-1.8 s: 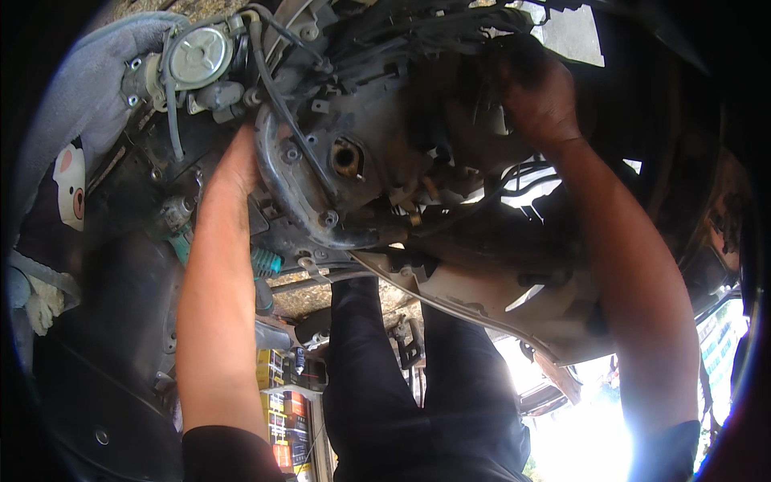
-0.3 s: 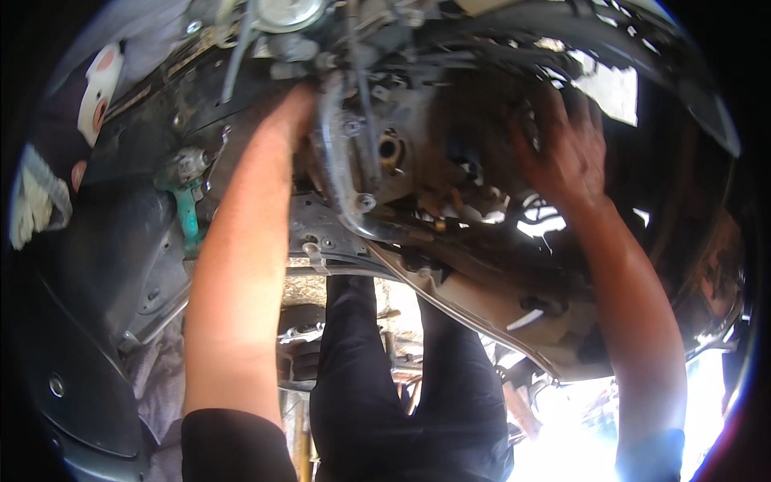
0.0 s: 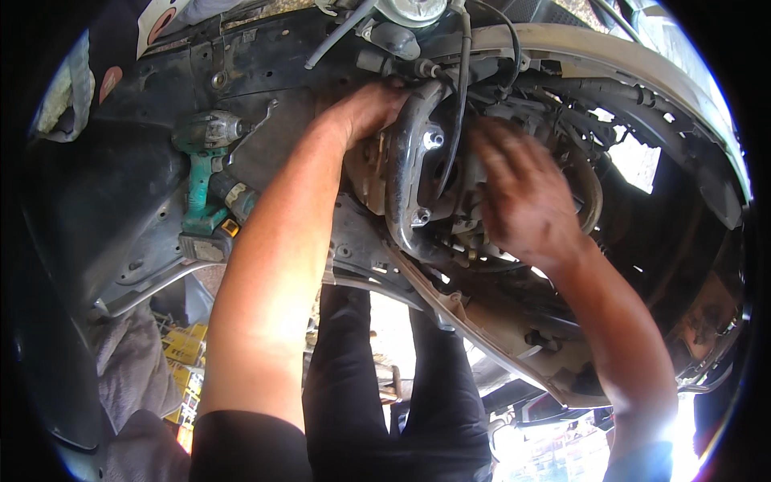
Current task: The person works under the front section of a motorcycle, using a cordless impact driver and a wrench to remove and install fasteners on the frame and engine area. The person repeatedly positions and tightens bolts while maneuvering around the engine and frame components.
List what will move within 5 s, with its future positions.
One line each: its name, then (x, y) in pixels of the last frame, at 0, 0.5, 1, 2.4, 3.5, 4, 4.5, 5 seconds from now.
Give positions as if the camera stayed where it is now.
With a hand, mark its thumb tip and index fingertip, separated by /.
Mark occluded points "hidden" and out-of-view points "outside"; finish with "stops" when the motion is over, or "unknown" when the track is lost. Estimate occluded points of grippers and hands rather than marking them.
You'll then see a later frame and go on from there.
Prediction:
left hand: (424, 103)/(422, 98) (430, 86)/(436, 87) (429, 83)/(436, 97) (431, 103)/(425, 103) (409, 110)/(402, 112) (414, 102)/(410, 108) (416, 95)/(415, 104) (320, 112)/(320, 110)
right hand: (490, 187)/(482, 135) (411, 178)/(398, 138) (389, 198)/(407, 144) (390, 198)/(403, 139) (573, 142)/(592, 135) (579, 143)/(603, 129) (582, 143)/(605, 127) (574, 146)/(587, 135)

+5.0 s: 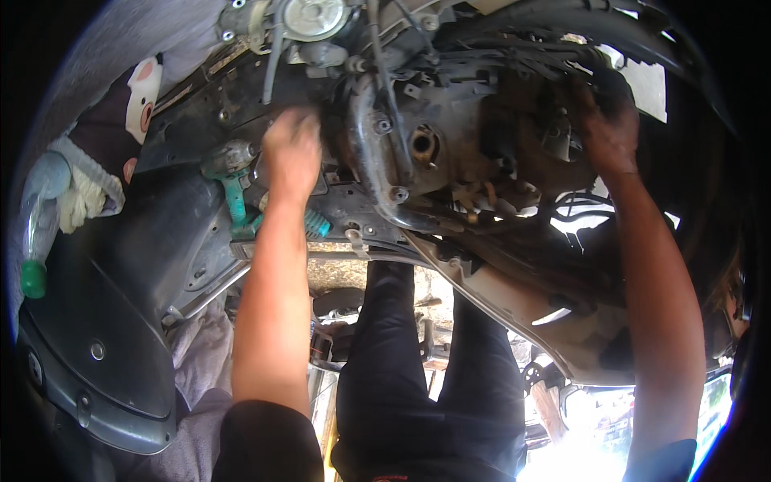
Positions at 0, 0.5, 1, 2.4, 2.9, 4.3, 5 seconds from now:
silver ring wrench: hidden (272, 138) hidden hidden hidden hidden (255, 167)
left hand: (309, 121)/(312, 117) (274, 140)/(265, 135) (344, 106)/(346, 93) (358, 90)/(344, 72) (339, 106)/(338, 96) (348, 85)/(360, 92) (255, 189)/(257, 188)
right hand: (568, 82)/(583, 67) (586, 83)/(590, 73) (577, 71)/(584, 54) (573, 76)/(576, 53) (569, 74)/(576, 53) (572, 74)/(581, 56) (582, 79)/(590, 69)

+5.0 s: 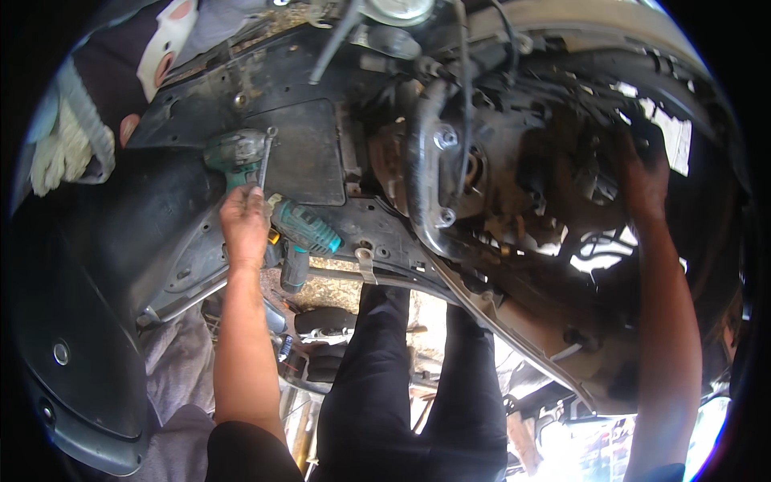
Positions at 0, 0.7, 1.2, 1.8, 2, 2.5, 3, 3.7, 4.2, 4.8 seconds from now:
silver ring wrench: (264, 164) (280, 154) (280, 154) (280, 154) (280, 154) (280, 154) (280, 154) (280, 154) hidden hidden
left hand: (261, 189)/(263, 188) (432, 118)/(433, 107) (446, 109)/(443, 104) (453, 108)/(451, 107) (440, 105)/(433, 108) (420, 101)/(415, 106) (402, 112)/(399, 116) (408, 121)/(396, 119) (406, 116)/(400, 104) (410, 107)/(403, 99)
right hand: (617, 126)/(622, 117) (640, 143)/(643, 128) (648, 143)/(649, 133) (636, 137)/(638, 123) (621, 137)/(628, 125) (605, 139)/(620, 127) (603, 139)/(620, 125) (607, 132)/(619, 117) (613, 130)/(625, 110) (616, 126)/(624, 109)

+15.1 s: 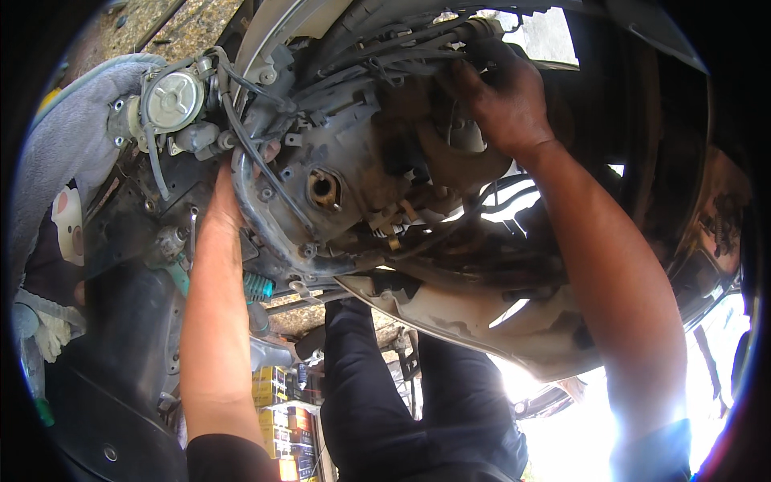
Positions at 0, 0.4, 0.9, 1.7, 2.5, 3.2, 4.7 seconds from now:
left hand: (274, 145)/(269, 133) (270, 142)/(265, 130) (273, 142)/(266, 127) (272, 141)/(266, 127) (272, 137)/(267, 125) (265, 139)/(263, 130) (285, 122)/(294, 121)
right hand: (457, 65)/(463, 41) (454, 63)/(464, 45) (451, 63)/(462, 43) (453, 65)/(465, 47) (459, 63)/(469, 51) (458, 61)/(462, 52) (489, 54)/(486, 31)

